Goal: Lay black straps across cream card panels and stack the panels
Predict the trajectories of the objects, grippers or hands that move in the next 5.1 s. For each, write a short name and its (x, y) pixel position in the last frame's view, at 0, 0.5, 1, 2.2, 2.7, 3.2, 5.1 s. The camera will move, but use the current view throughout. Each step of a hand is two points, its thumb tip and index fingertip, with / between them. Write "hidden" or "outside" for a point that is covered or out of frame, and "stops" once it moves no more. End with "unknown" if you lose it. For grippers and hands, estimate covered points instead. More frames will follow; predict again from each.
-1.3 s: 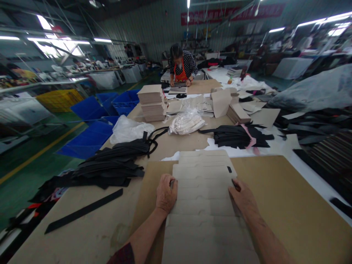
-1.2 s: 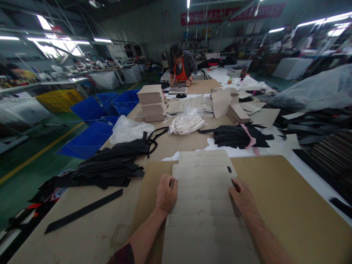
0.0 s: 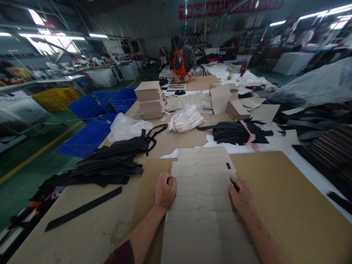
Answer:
fanned row of cream card panels: (203, 202) (204, 202) (204, 201) (204, 210) stops
left hand: (172, 179)/(173, 180) (173, 180)/(174, 180) (170, 179)/(172, 177) (171, 247)/(169, 229) unknown
right hand: (231, 185)/(231, 179) (231, 185)/(231, 179) (231, 184)/(231, 180) outside outside/(203, 253) outside/(181, 259) outside

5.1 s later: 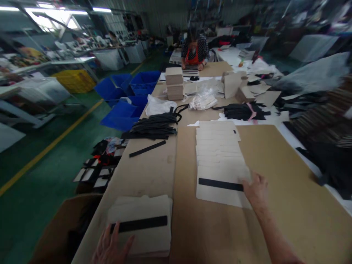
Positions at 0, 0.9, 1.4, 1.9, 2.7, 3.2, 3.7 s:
cream panel with black strap: (140, 224) (140, 228) (210, 197) (223, 192) (223, 191) (223, 191) hidden
cream panel with black strap: hidden hidden (139, 222) (139, 222) (138, 228) (210, 207) (223, 201)
right hand: (241, 179)/(246, 172) (162, 219)/(163, 209) (231, 194)/(230, 183) (246, 189)/(250, 180) (163, 214)/(162, 207) (233, 204)/(231, 193) (246, 197)/(250, 189)

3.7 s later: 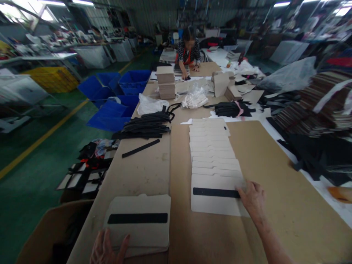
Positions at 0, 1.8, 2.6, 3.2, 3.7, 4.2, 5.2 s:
cream panel with black strap: (138, 219) hidden (224, 199) (224, 199) hidden hidden hidden
cream panel with black strap: hidden (140, 219) (141, 223) (185, 215) (216, 207) (224, 211) (224, 211)
cream panel with black strap: hidden hidden hidden (139, 223) (139, 223) (142, 225) (185, 225)

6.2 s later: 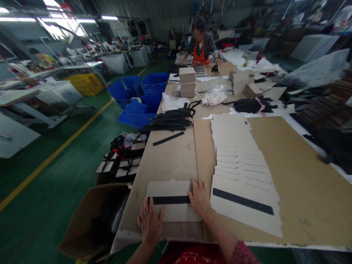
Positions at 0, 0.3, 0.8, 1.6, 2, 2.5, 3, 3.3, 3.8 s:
cream panel with black strap: (171, 200) (171, 200) (173, 202) (235, 206) (237, 205) (241, 207) (241, 207) hidden hidden
cream panel with black strap: hidden hidden hidden (173, 200) (173, 200) (173, 200) (177, 202) (226, 211) (239, 215)
left hand: (159, 207)/(151, 198) (159, 207)/(151, 199) (160, 206)/(152, 198) (162, 207)/(152, 198) (161, 206)/(153, 198) (161, 207)/(153, 198) (159, 206)/(152, 198) (166, 207)/(160, 197) (212, 216)/(217, 204)
right hand: (192, 191)/(192, 180) (198, 191)/(196, 183) (197, 198)/(196, 185) (263, 203)/(260, 198) (261, 203)/(265, 195) (192, 193)/(192, 182) (200, 198)/(198, 196) (252, 207)/(248, 202) (267, 210)/(265, 203)

